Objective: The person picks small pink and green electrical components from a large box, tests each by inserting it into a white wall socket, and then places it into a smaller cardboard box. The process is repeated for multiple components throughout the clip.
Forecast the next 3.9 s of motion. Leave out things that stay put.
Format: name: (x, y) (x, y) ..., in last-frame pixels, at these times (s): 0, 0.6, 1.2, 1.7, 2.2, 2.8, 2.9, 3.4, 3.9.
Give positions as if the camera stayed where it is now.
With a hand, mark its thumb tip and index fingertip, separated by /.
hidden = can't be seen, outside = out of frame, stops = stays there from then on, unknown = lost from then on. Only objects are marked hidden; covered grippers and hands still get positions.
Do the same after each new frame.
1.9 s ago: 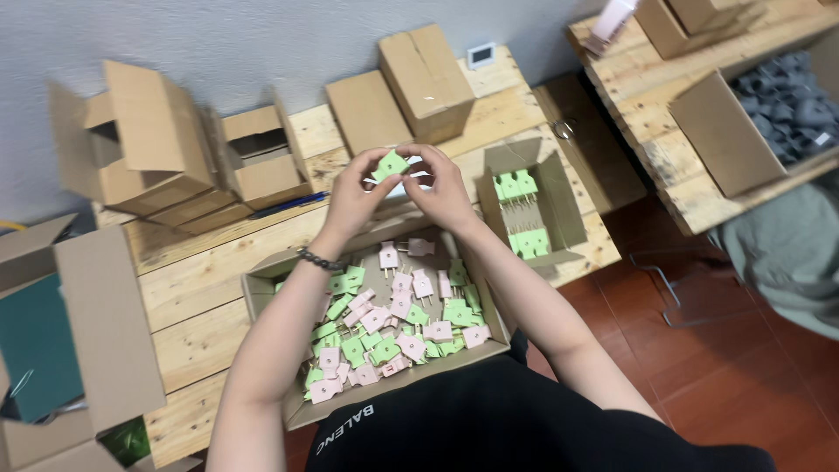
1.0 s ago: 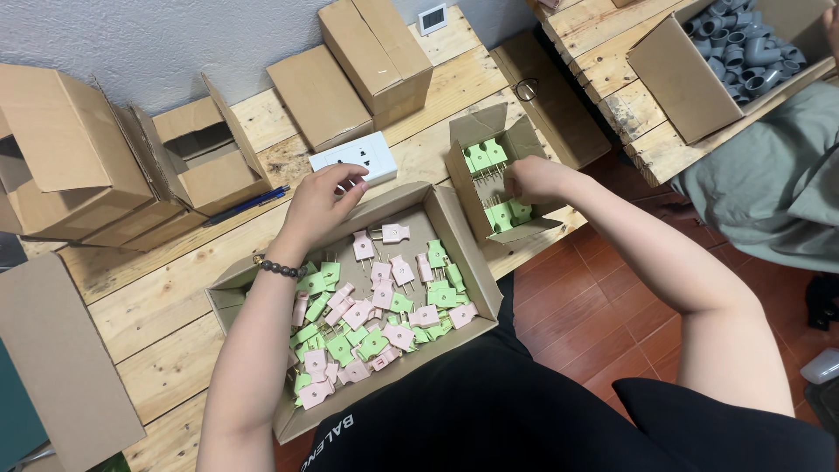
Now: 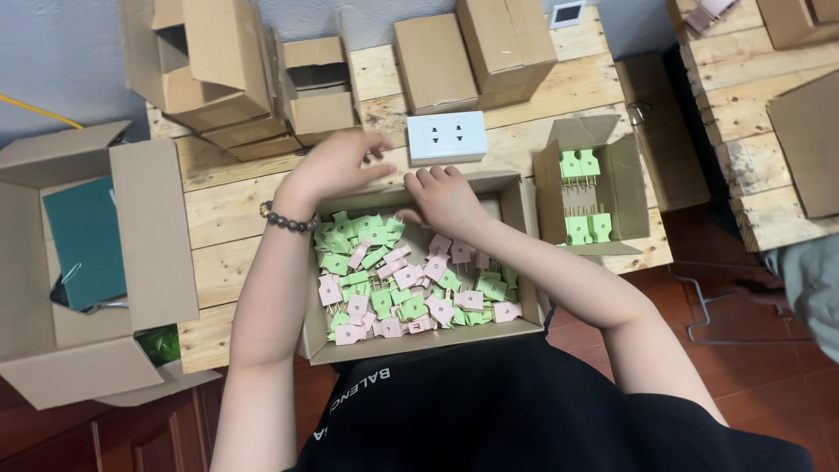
left hand: (392, 168)/(392, 154) (361, 188)/(364, 180) (454, 245)/(449, 230) (456, 266)/(458, 266) (456, 275)/(465, 256) (422, 190)/(419, 147) (438, 187)/(432, 145) (425, 164)/(428, 125) (431, 170)/(438, 134)
right hand: (403, 213)/(416, 185) (390, 187)/(408, 170) (389, 185)/(410, 167) (388, 185)/(408, 167) (394, 186)/(405, 169) (506, 152)/(471, 114) (500, 169)/(471, 130) (479, 173)/(465, 133) (468, 182)/(471, 140)

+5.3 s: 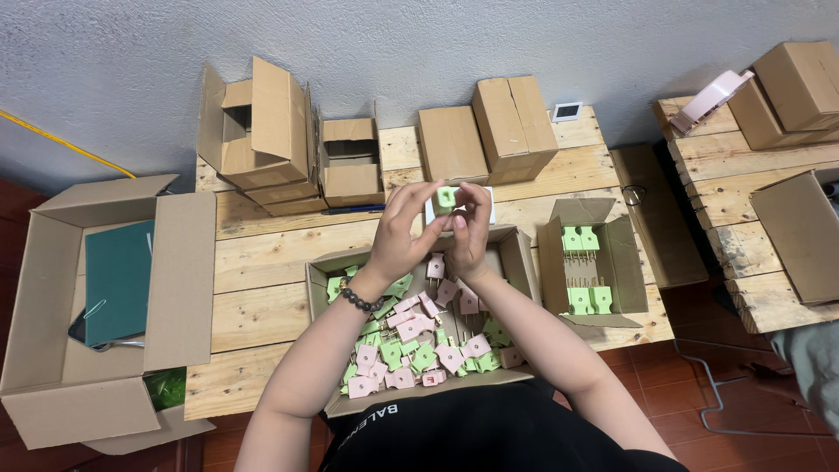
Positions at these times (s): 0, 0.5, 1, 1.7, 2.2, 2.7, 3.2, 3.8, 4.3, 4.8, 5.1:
green plug: (446, 198) (447, 213) (444, 203) (447, 219) (439, 217) (446, 210) (447, 208) (438, 211) (433, 218) stops
left hand: (443, 214)/(444, 176) (447, 222)/(432, 180) (437, 215)/(439, 183) (446, 232)/(444, 196) (444, 225)/(429, 195) (437, 216)/(426, 204) (441, 226)/(433, 198) (436, 222)/(431, 191) (447, 228)/(431, 202) (442, 225)/(439, 187) (446, 231)/(440, 190)
right hand: (464, 217)/(463, 183) (465, 213)/(455, 210) (458, 216)/(464, 191) (450, 233)/(440, 200) (457, 232)/(444, 227) (471, 204)/(441, 220) (474, 205)/(456, 195) (443, 213)/(445, 199) (449, 203)/(445, 183) (441, 216)/(448, 196) (448, 215)/(450, 207)

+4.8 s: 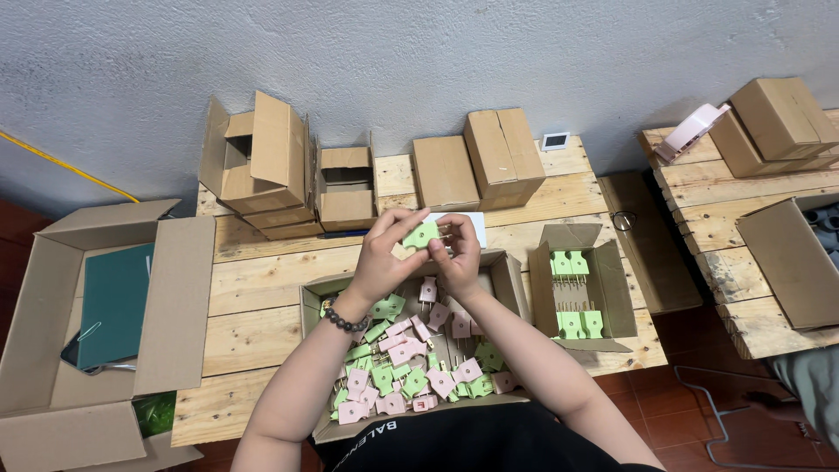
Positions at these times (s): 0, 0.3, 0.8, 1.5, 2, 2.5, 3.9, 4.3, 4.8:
green plug: (421, 236) (423, 240) (434, 223) (429, 208) hidden hidden hidden hidden (460, 219)
left hand: (433, 247)/(429, 210) (437, 253)/(430, 213) (418, 233)/(423, 215) (421, 219)/(422, 200) (433, 220)/(427, 212) (444, 203)/(445, 210) (451, 215)/(460, 206) (461, 212)/(458, 214) (456, 230)/(452, 207)
right hand: (432, 238)/(439, 219) (440, 237)/(442, 230) (446, 223)/(440, 207) (444, 209)/(439, 187) (472, 218)/(474, 220) (457, 232)/(478, 232) (439, 243)/(466, 225) (449, 244)/(462, 228) (455, 245)/(473, 227)

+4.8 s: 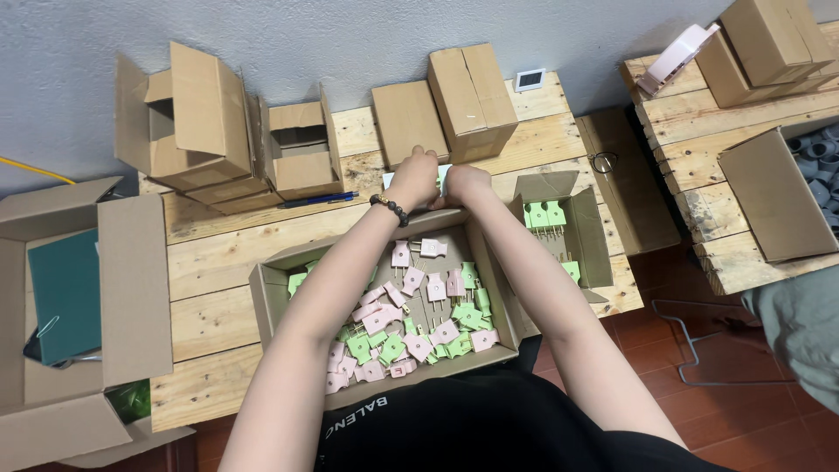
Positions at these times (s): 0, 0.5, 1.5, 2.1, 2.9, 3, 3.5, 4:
green plug: (437, 181) (407, 184) (550, 237) (547, 248) (556, 244) stops
left hand: (434, 192)/(427, 167) (412, 199)/(399, 171) (421, 205)/(421, 184) (422, 210)/(424, 200) (428, 216)/(429, 212) (437, 215)/(438, 210) (494, 212)/(497, 197) (525, 204)/(523, 168)
right hand: (434, 208)/(452, 186) (439, 197)/(462, 185) (564, 246)/(564, 235) (564, 240)/(561, 243) (565, 262)/(602, 238) (541, 293)/(623, 256) (542, 281)/(637, 268) (579, 301)/(625, 289)

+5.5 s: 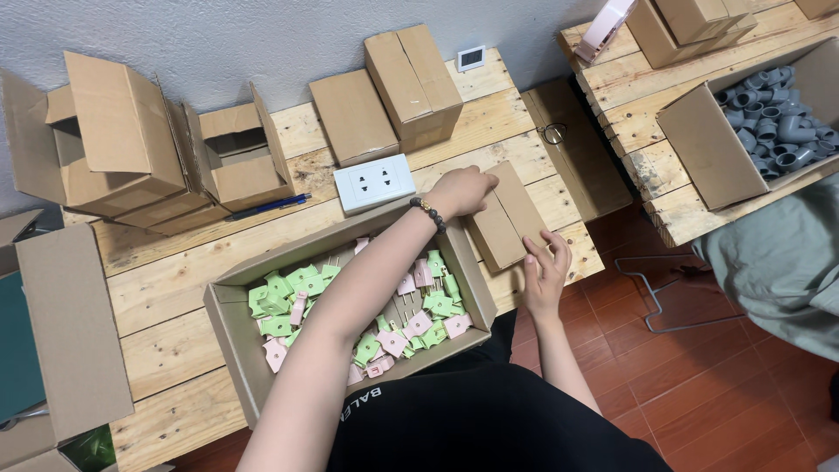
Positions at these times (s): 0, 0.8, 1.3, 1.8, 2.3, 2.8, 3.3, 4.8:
small cardboard box of green plugs: (505, 218) (545, 274) (565, 191) (317, 99) (342, 100) stops
small empty cardboard box: (240, 156) (240, 156) (240, 156) (240, 156) (240, 156) (240, 156) (266, 180) (505, 196)
left hand: (484, 207)/(493, 185) (524, 261)/(523, 244) (478, 254)/(494, 219) (429, 280)/(442, 265) (442, 308)/(455, 297) (431, 301)/(434, 297) (426, 306)/(434, 294) (490, 202)/(487, 206)
right hand: (530, 254)/(523, 237) (566, 305)/(560, 303) (596, 237)/(615, 217) (355, 133)/(325, 113) (362, 135)/(362, 138) (268, 171)/(259, 142) (277, 119)/(274, 114) (493, 233)/(502, 225)

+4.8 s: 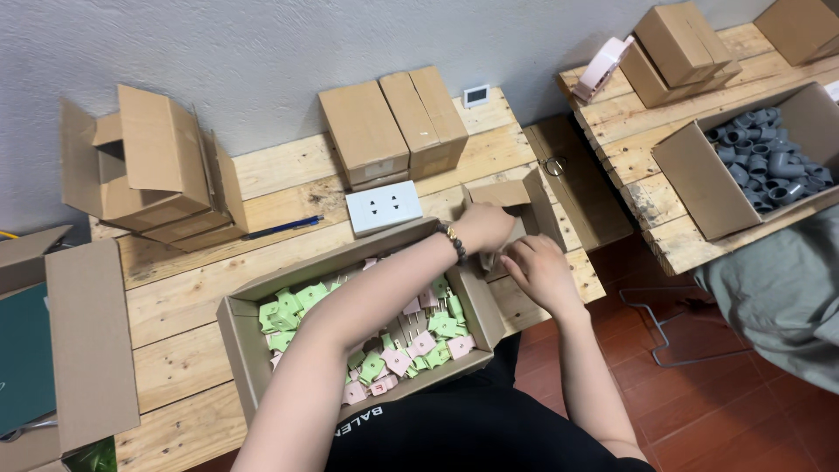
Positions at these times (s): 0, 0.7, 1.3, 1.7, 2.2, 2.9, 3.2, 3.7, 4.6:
pink plug: hidden hidden hidden hidden hidden (378, 265) (378, 266) (341, 271) (392, 276)
left hand: (499, 231)/(496, 235) (466, 252)/(490, 191) (468, 217)/(486, 193) (376, 276)/(382, 258) (361, 347)/(390, 308) (366, 294)/(374, 283) (372, 293)/(379, 284) (358, 287)/(349, 244) (383, 301)/(367, 279)
right hand: (502, 261)/(511, 254) (494, 277)/(537, 239) (507, 279)/(533, 251) (469, 290)/(471, 254) (412, 323)/(396, 298) (412, 296)/(402, 261) (387, 277)/(379, 241) (381, 300)/(384, 266) (418, 298)/(401, 253)

